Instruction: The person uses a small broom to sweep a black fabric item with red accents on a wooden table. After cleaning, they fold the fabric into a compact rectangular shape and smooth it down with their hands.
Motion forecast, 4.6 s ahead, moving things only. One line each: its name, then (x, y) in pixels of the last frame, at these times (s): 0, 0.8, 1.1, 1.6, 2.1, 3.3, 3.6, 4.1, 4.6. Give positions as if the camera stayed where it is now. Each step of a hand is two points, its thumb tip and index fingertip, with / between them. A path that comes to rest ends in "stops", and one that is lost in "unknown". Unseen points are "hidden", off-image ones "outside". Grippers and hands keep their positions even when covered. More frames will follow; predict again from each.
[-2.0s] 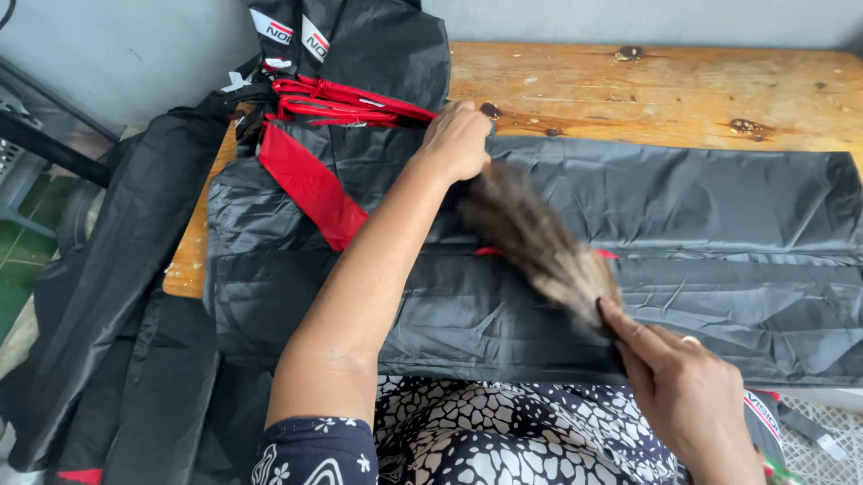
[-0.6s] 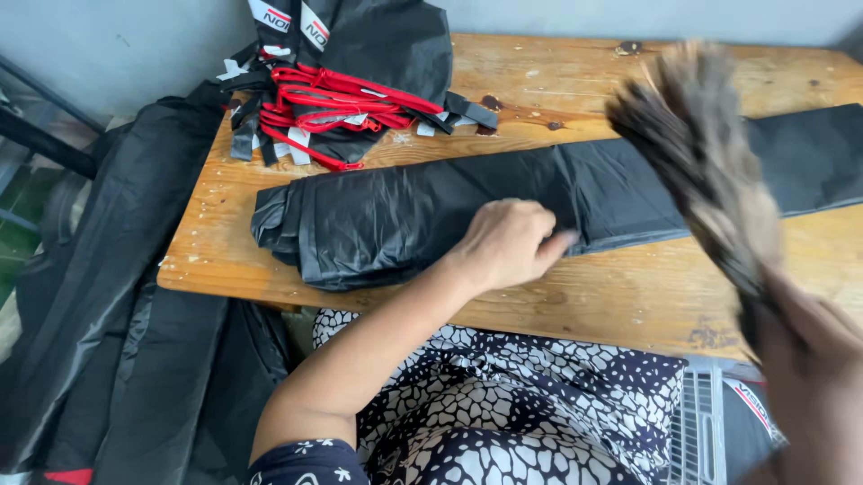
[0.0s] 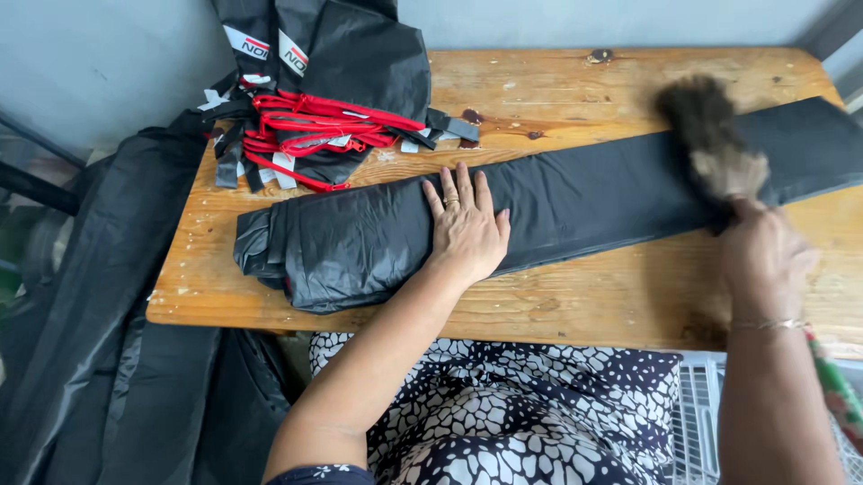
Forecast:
black fabric item with red accents: (566, 205) (557, 206) (578, 206) (595, 226) (609, 216) (605, 229) (616, 228) (601, 232) (611, 229)
feather duster with green handle: (744, 209) (707, 205) (565, 227) (555, 245) (591, 229) (534, 261) (600, 252) (492, 297) (725, 251)
left hand: (506, 213)/(479, 173) (504, 219)/(475, 177) (503, 229)/(476, 185) (532, 237)/(503, 189) (461, 218)/(426, 179) (464, 213)/(425, 165) (460, 218)/(436, 174) (431, 254)/(418, 167) (450, 219)/(418, 191)
right hand: (741, 230)/(728, 201) (703, 219)/(684, 198) (578, 244)/(552, 214) (560, 264)/(542, 232) (602, 250)/(591, 240) (542, 278)/(522, 245) (607, 262)/(587, 240) (483, 307)/(461, 279) (722, 266)/(717, 242)

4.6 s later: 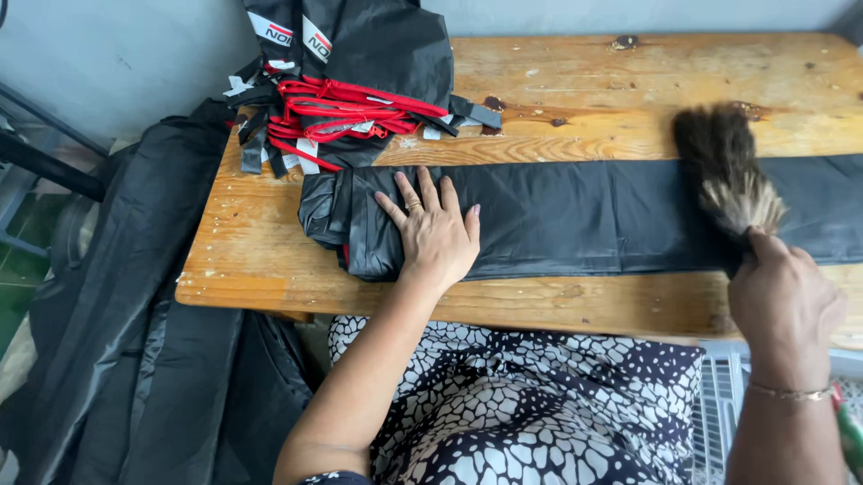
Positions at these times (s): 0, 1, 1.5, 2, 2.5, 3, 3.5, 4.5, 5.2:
black fabric item with red accents: (641, 218) (616, 230) (510, 230) (472, 236) (453, 237) (429, 233) (413, 238) (407, 239) (406, 239)
feather duster with green handle: (758, 242) (624, 249) (724, 252) (747, 259) (627, 253) (621, 255) (660, 247) (713, 196) (692, 196)
left hand: (476, 207)/(443, 179) (536, 226)/(525, 179) (467, 226)/(443, 184) (518, 230)/(507, 185) (547, 229)/(526, 179) (564, 223)/(557, 174) (553, 225)/(532, 176) stops
right hand: (754, 258)/(749, 234) (624, 273)/(615, 239) (719, 267)/(712, 239) (743, 272)/(734, 247) (629, 271)/(611, 237) (620, 265)/(610, 233) (664, 261)/(652, 231) (713, 208)/(702, 195) (694, 212)/(682, 183)

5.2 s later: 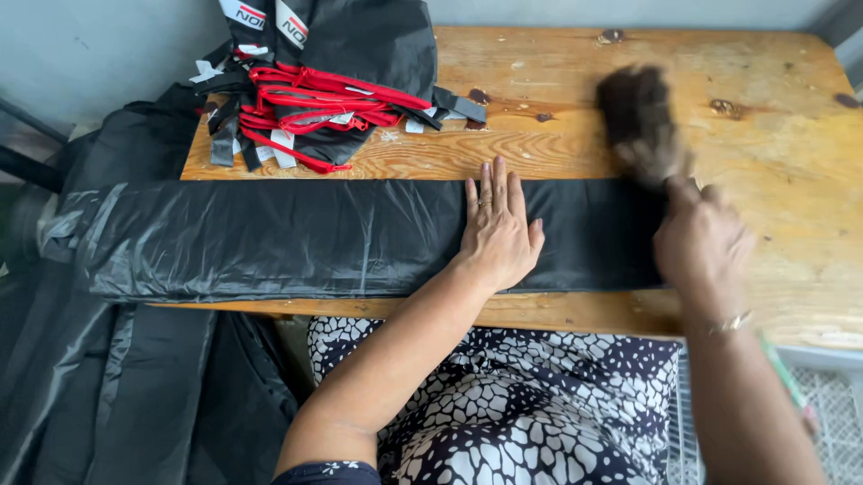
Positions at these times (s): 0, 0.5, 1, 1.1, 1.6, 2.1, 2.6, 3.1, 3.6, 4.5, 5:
black fabric item with red accents: (388, 237) (434, 236) (515, 240) (518, 239) (516, 245) (525, 248) (556, 244) (600, 251) (596, 253) (612, 248) (626, 248)
feather duster with green handle: (677, 195) (705, 219) (602, 233) (673, 217) (556, 235) (565, 237) (654, 215) (720, 216) (623, 220) (633, 224) (573, 227)
left hand: (540, 223)/(513, 172) (488, 214)/(450, 176) (504, 231)/(490, 187) (506, 231)/(490, 186) (497, 237)/(478, 193) (504, 236)/(484, 184) (515, 250)/(488, 200) (531, 246)/(519, 208) (507, 251)/(491, 193) (503, 233)/(475, 189) (510, 241)/(471, 181)
right hand: (678, 212)/(667, 182) (703, 227)/(698, 206) (604, 242)/(595, 229) (678, 221)/(665, 207) (569, 251)/(545, 218) (577, 255)/(555, 220) (659, 241)/(645, 205) (719, 235)/(712, 203) (626, 227)/(616, 215) (639, 240)/(632, 210) (579, 244)/(565, 216)

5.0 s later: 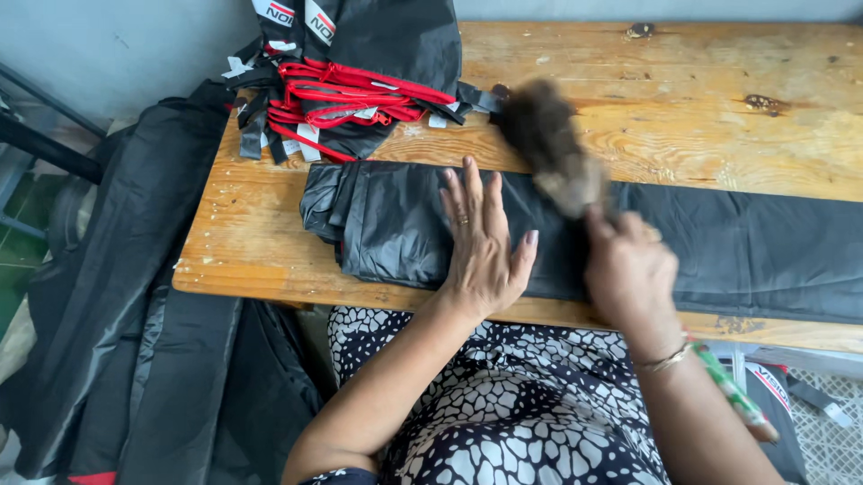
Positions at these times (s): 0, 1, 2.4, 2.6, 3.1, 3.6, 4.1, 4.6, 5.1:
black fabric item with red accents: (654, 242) (630, 247) (628, 246) (634, 243) (562, 245) (489, 245) (455, 242) (423, 241) (420, 238)
feather duster with green handle: (597, 222) (520, 262) (660, 237) (785, 236) (677, 233) (606, 241) (628, 234) (744, 196) (674, 133)
left hand: (534, 233)/(495, 173) (536, 269)/(514, 185) (528, 251)/(516, 194) (521, 251)/(510, 197) (498, 251)/(482, 199) (545, 244)/(534, 194) (573, 244)/(554, 188) (535, 245)/(519, 191) (539, 245)/(521, 193)
right hand: (603, 239)/(590, 211) (514, 283)/(504, 268) (672, 257)/(648, 224) (784, 257)/(763, 227) (686, 257)/(665, 224) (613, 261)/(589, 228) (630, 255)/(617, 216) (744, 210)/(730, 184) (677, 145)/(657, 132)

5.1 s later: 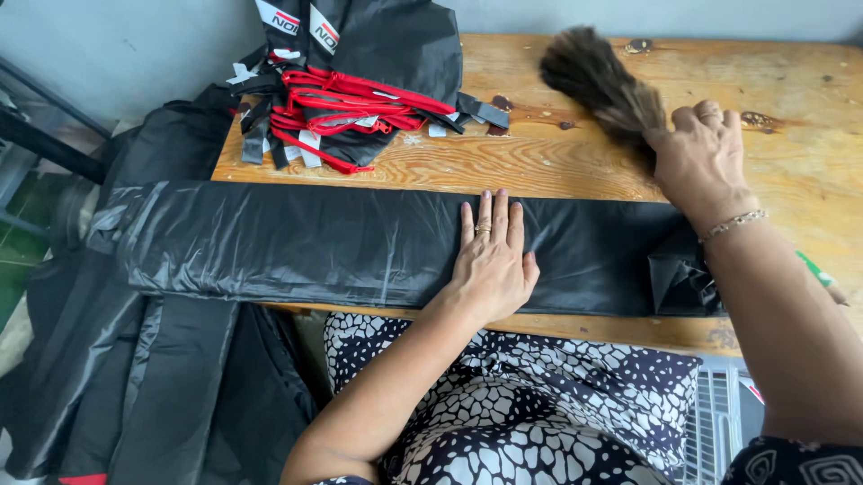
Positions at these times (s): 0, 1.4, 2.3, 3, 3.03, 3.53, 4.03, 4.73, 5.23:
black fabric item with red accents: (415, 248) (432, 252) (436, 245) (419, 243) (419, 244) (413, 244) (409, 243) (407, 244) (505, 235)
feather duster with green handle: (667, 148) (689, 160) stops
left hand: (533, 256)/(516, 205) (564, 275)/(544, 222) (667, 289)/(652, 232) (576, 249)/(573, 228) (581, 249)/(571, 235) (533, 221)/(525, 203) (539, 205)/(520, 209) (536, 248)/(503, 207) (568, 249)/(543, 216)
right hand: (670, 160)/(651, 146) (726, 259)/(744, 265) (634, 258)/(638, 234) (594, 317)/(648, 237) (594, 311)/(645, 236) (598, 289)/(621, 237) (557, 300)/(565, 250) (575, 302)/(593, 237) (764, 228)/(771, 212)

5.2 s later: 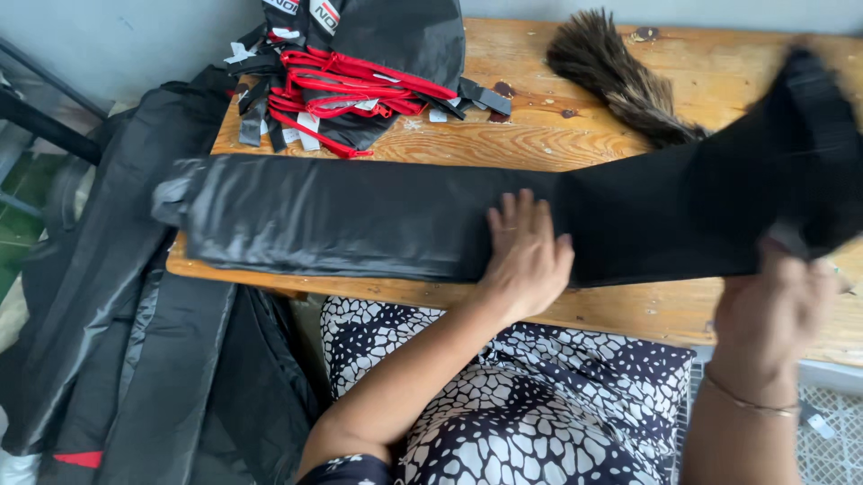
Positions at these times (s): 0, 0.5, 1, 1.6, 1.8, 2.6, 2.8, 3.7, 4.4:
black fabric item with red accents: (506, 222) (587, 225) (517, 226) (507, 230) (510, 227) (500, 226) (497, 225) (473, 226) (464, 224)
feather duster with green handle: (678, 132) (678, 132) (678, 132) (678, 132) (678, 132) (688, 200) (615, 221) (587, 217) (569, 220)
left hand: (569, 237)/(544, 204) (658, 300)/(650, 264) (550, 298)/(548, 305) (559, 230)/(541, 186) (544, 198)/(512, 166) (566, 222)/(552, 178) (542, 220)/(524, 174) (511, 225)/(502, 178) (545, 242)/(533, 213)

